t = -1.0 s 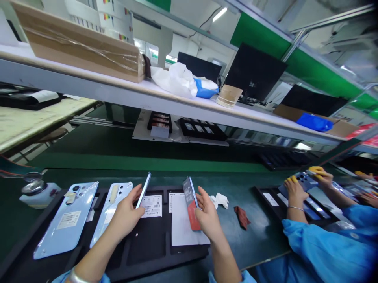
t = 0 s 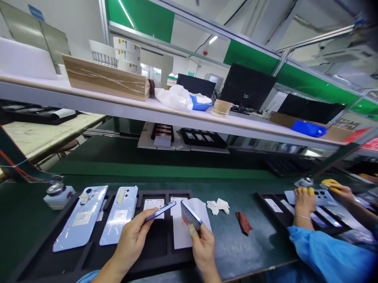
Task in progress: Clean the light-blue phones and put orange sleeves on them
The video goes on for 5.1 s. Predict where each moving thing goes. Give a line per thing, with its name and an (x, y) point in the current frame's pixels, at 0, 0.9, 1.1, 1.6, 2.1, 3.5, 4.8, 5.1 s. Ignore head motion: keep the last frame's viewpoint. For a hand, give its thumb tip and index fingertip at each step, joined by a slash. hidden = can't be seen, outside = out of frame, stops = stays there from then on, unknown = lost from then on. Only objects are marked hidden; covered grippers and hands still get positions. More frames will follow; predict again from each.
light-blue phone: (159, 211) (158, 205) (155, 212) (168, 228) (167, 229) (166, 194) (156, 191) (149, 198)
light-blue phone: (191, 216) (194, 215) (193, 219) (178, 232) (176, 235) (177, 201) (186, 192) (179, 196)
left hand: (152, 220)/(156, 210) (150, 213)/(152, 206) (151, 202)/(154, 196) (166, 215)/(170, 207) (167, 216)/(170, 207) (158, 196)/(163, 189) (163, 198)/(164, 185) (167, 201)/(168, 184)
right hand: (190, 225)/(187, 215) (194, 222)/(192, 213) (198, 212)/(194, 206) (180, 215)/(174, 208) (179, 216)/(172, 210) (171, 201)/(169, 193) (186, 197)/(188, 188) (176, 198)/(179, 186)

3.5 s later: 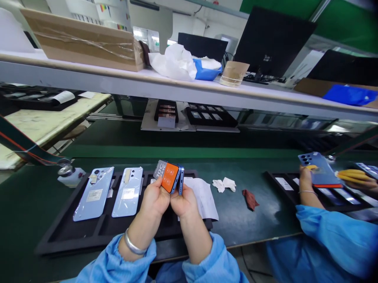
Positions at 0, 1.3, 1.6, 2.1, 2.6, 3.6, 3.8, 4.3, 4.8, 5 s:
light-blue phone: (167, 175) (161, 171) (156, 178) stops
light-blue phone: (181, 181) (191, 172) (184, 176) (184, 185) (187, 187) stops
light-blue phone: (94, 193) (94, 193) (94, 193) (94, 193) (94, 193) (94, 188) (91, 192) (78, 193) (74, 193) (74, 186)
light-blue phone: (128, 192) (128, 192) (128, 192) (128, 192) (128, 192) (133, 186) (133, 187) (143, 188) (147, 186) (146, 186)
left hand: (162, 177)/(167, 170) (167, 179)/(167, 166) (171, 181)/(172, 165) (114, 184)/(112, 172) (107, 172)/(113, 163) (103, 197)/(110, 169) (98, 198)/(96, 166) (82, 197)/(75, 165) (79, 189)/(80, 166) (80, 186)/(81, 181)
right hand: (175, 181)/(173, 173) (190, 177)/(193, 168) (180, 178)/(183, 167) (181, 178)/(185, 168) (171, 182)/(170, 178) (117, 201)/(114, 177) (120, 197)/(120, 172) (138, 189)/(143, 168) (143, 185)/(147, 166) (143, 180)/(141, 172)

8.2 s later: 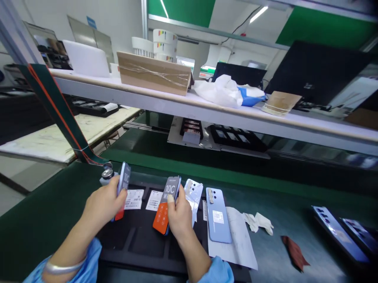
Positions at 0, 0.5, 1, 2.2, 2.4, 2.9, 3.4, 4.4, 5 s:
light-blue phone: (122, 190) (129, 191) (129, 191) (124, 199) stops
light-blue phone: (167, 204) (166, 193) (156, 194) stops
left hand: (126, 188)/(124, 180) (135, 195)/(137, 179) (137, 194)/(138, 180) (222, 258)/(226, 245) (222, 241)/(223, 233) (224, 231)/(224, 227) (218, 240)/(222, 231) (219, 248)/(217, 245) (217, 263)/(218, 249)
right hand: (171, 194)/(177, 183) (161, 190)/(171, 174) (143, 194)/(156, 179) (220, 194)/(211, 180) (218, 193)/(211, 180) (217, 192)/(214, 179) (215, 189)/(213, 179) (216, 189)/(210, 178) (216, 192)/(212, 185)

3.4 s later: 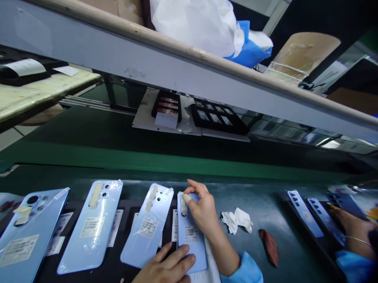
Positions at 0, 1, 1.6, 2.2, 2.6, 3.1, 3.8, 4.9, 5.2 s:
beige camera lens film: (184, 205) (184, 205) (184, 205) (184, 209) (186, 211) (200, 235) (179, 240) hidden hidden
left hand: (188, 276)/(194, 258) outside/(186, 282) outside outside/(188, 281) (190, 278)/(196, 263) (194, 273)/(198, 260) outside (165, 274)/(171, 261) (166, 277)/(170, 265)
right hand: (188, 195)/(186, 182) (189, 194)/(183, 179) (189, 201)/(183, 192) (200, 214)/(199, 198) (193, 215)/(190, 205) (203, 228)/(200, 223) (195, 245)/(185, 219) (175, 193)/(172, 179) (170, 196)/(164, 190)

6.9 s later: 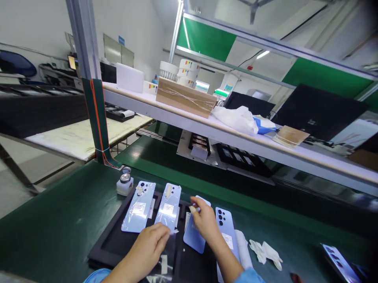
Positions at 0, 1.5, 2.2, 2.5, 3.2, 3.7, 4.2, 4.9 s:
clear protective films: (164, 262) (169, 237) (136, 239) (137, 234) (130, 241) (118, 264) (134, 240) (138, 240)
left hand: (169, 233)/(171, 242) (157, 234)/(169, 232) (132, 226)/(140, 217) (129, 223)/(138, 201) (127, 228)/(142, 214) (109, 259)/(123, 253) (132, 230)/(139, 231) (125, 238)/(140, 230)
right hand: (193, 208)/(190, 198) (180, 234)/(183, 235) (173, 215)/(167, 201) (156, 192)/(150, 180) (141, 243)/(135, 241) (155, 234)/(142, 212) (145, 191)/(138, 185) (141, 189)/(135, 181)

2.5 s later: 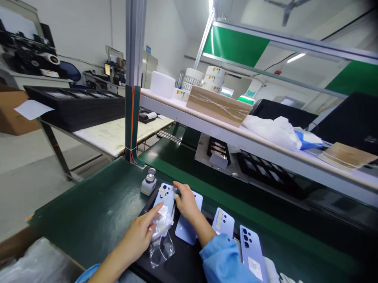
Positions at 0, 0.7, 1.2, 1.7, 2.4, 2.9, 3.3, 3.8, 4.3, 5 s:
clear protective films: (161, 238) (156, 244) (148, 267) (160, 244) (162, 244) (162, 244) (162, 244) (161, 244) (161, 244) (160, 239)
beige camera lens film: (162, 193) (162, 193) (162, 193) (163, 192) (161, 192) (162, 191) (162, 192) (163, 194) (186, 212) (172, 233)
left hand: (154, 225)/(162, 204) (151, 230)/(165, 218) (140, 259)/(153, 256) (158, 233)/(164, 236) (150, 239)/(163, 234) (151, 238)/(162, 235) (150, 239)/(163, 235) (151, 236)/(162, 234) (154, 233)/(163, 230) (172, 235)/(170, 244)
right hand: (178, 197)/(173, 184) (168, 250)/(163, 246) (177, 242)/(165, 216) (168, 195)/(162, 187) (164, 192)/(159, 183) (165, 189)/(159, 182) (165, 188)/(160, 179) (165, 193)/(161, 185) (185, 207)/(185, 194) (186, 223)/(185, 204)

